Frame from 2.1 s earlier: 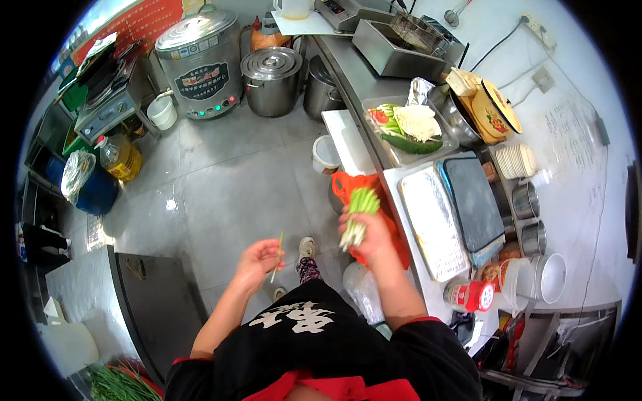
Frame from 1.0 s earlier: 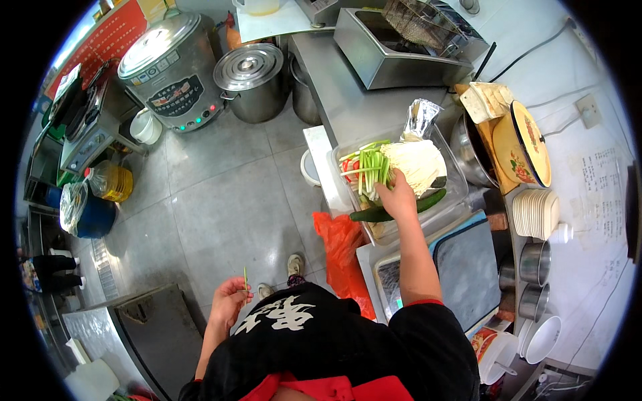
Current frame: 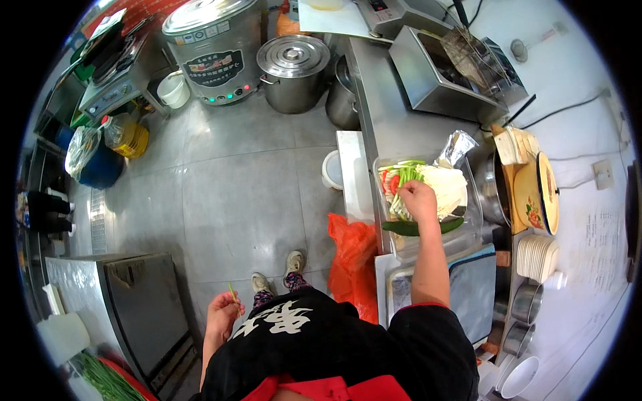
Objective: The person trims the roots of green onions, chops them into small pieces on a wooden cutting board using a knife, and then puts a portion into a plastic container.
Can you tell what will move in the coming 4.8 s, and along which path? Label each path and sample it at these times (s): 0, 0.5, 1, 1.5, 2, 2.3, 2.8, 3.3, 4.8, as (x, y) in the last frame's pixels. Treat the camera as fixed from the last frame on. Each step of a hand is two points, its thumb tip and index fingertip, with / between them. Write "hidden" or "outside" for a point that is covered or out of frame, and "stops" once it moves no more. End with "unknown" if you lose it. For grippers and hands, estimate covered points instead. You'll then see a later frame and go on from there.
single thin green onion piece: (234, 296) (204, 348) (183, 393) outside outside outside hidden hidden hidden
left hand: (238, 304)/(237, 294) (216, 303)/(214, 299) (181, 393)/(178, 392) outside outside outside outside outside outside
right hand: (400, 191)/(403, 191) (394, 172)/(395, 165) (204, 366)/(196, 361) outside outside outside outside outside outside

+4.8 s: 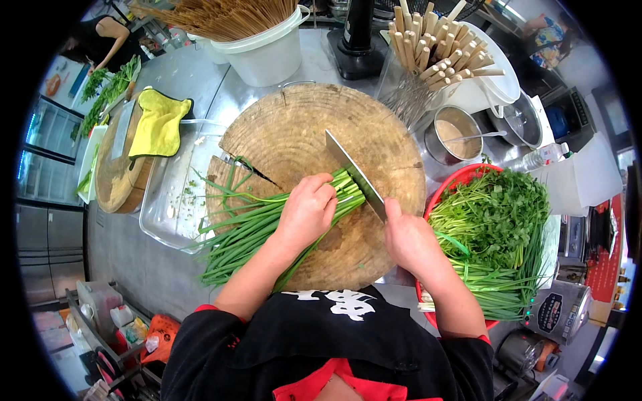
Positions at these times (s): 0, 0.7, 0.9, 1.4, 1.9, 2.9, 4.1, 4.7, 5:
cleaver with wooden handle: (356, 175) (354, 187) (347, 190) (349, 188) (356, 200) (352, 202) (353, 202) (349, 197) (337, 183)
left hand: (334, 203)/(333, 193) (340, 193)/(336, 180) (335, 199)/(335, 184) (341, 198)/(340, 185) (338, 197)/(336, 184) stops
right hand: (392, 225)/(392, 208) (393, 254)/(392, 229) (384, 257)/(385, 233) (385, 251)/(389, 239) (400, 265)/(402, 253) (391, 262)/(395, 254) (397, 262)/(400, 256) (395, 258)/(398, 252) (379, 235)/(382, 229)

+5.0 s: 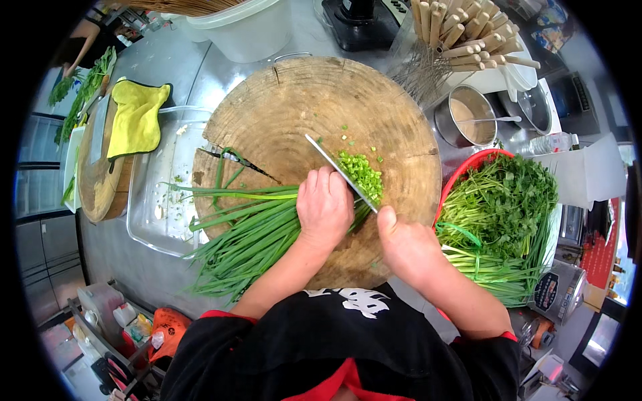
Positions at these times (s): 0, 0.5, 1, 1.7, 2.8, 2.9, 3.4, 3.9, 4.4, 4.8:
cleaver with wooden handle: (343, 174) (358, 195) (363, 193) (363, 196) (363, 196) (367, 198) (346, 173) (352, 181) (368, 169) (353, 178)
left hand: (342, 186)/(339, 178) (338, 186)/(337, 182) (336, 184)/(334, 180) (336, 186)/(335, 181) (334, 183)/(333, 180) (336, 185)/(335, 181) (344, 183)/(325, 162) (343, 221)/(324, 176) (328, 199)/(317, 167) (343, 202)/(321, 163)
right hand: (391, 229)/(394, 222) (401, 252)/(404, 244) (412, 257)/(415, 248) (407, 257)/(410, 247) (413, 257)/(414, 247) (411, 257)/(411, 248) (392, 230)/(391, 214) (404, 244)/(405, 234) (410, 226)/(416, 220) (408, 245)/(411, 236)

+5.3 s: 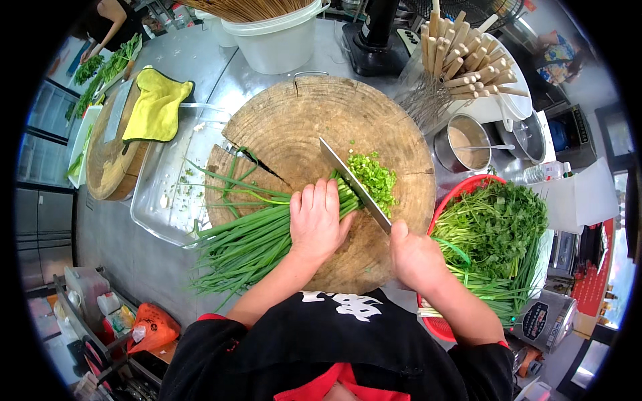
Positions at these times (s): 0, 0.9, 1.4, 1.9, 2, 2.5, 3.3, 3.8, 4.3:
cleaver with wooden handle: (356, 185) (368, 189) (360, 203) (358, 184) (362, 188) (350, 185) (358, 184) (353, 189) (359, 200)
left hand: (349, 215)/(334, 182) (340, 201)/(332, 180) (337, 200)/(335, 189) (337, 199)/(337, 189) (337, 198)/(335, 189) (338, 201)/(337, 193) stops
right hand: (399, 246)/(402, 240) (413, 254)/(416, 247) (412, 268)/(414, 262) (404, 247)/(408, 240) (410, 253)/(413, 246) (397, 244)/(401, 237) (407, 251)/(409, 243) (392, 240)/(401, 235) (403, 259)/(406, 253)

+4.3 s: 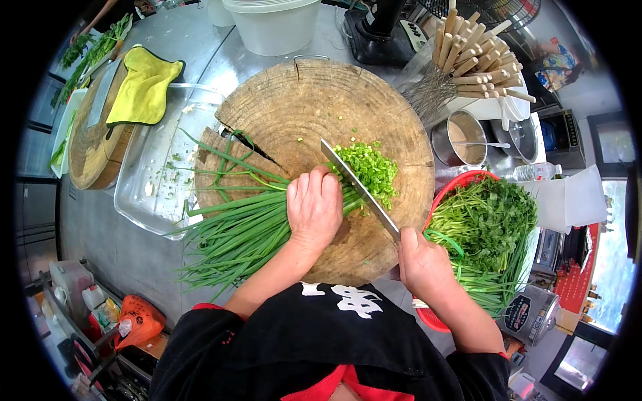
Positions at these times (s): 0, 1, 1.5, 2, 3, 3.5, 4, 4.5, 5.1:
bunch of long green onion leaves: (263, 218) (263, 217) (263, 221) (261, 221) (261, 221) (255, 219) (251, 205) stops
cleaver with wooden handle: (360, 189) (352, 162) (334, 171) (353, 191) (329, 163) (331, 157) (353, 147) (336, 146) (357, 141)
left hand: (336, 186)/(333, 182) (335, 187)/(334, 182) (336, 190)/(334, 186) (335, 189)/(331, 187) (335, 190)/(334, 182) (338, 218)/(311, 157) (312, 191)/(300, 159) (321, 188)/(300, 153) (321, 182)/(307, 158)
right hand: (403, 251)/(407, 245) (396, 226)/(399, 218) (383, 231)/(384, 224) (398, 251)/(400, 244) (372, 222)/(374, 214) (372, 210)/(373, 196) (380, 188)/(390, 177) (358, 188)/(365, 178) (383, 179)/(393, 170)

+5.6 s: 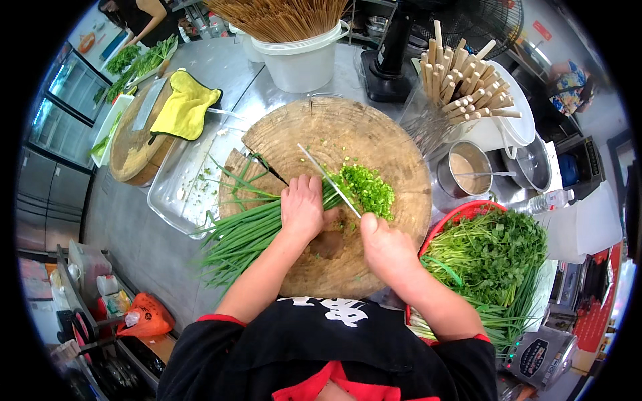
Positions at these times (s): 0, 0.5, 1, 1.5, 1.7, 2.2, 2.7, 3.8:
cleaver with wooden handle: (330, 181) (332, 185) (339, 177) (350, 195) (341, 194) (329, 190) (343, 206) (347, 182)
left hand: (333, 212)/(318, 181) (328, 194)/(322, 183) (332, 196)/(328, 184) (334, 195)/(326, 185) (328, 195)/(323, 186) (327, 197)/(323, 192) (326, 197)/(321, 192) (325, 192)/(320, 190)
right hand: (371, 235)/(374, 227) (377, 238)/(378, 229) (375, 230)/(377, 222) (389, 250)/(390, 242) (383, 248)/(385, 238) (371, 235)/(372, 226) (388, 256)/(389, 248) (384, 239)/(386, 230)

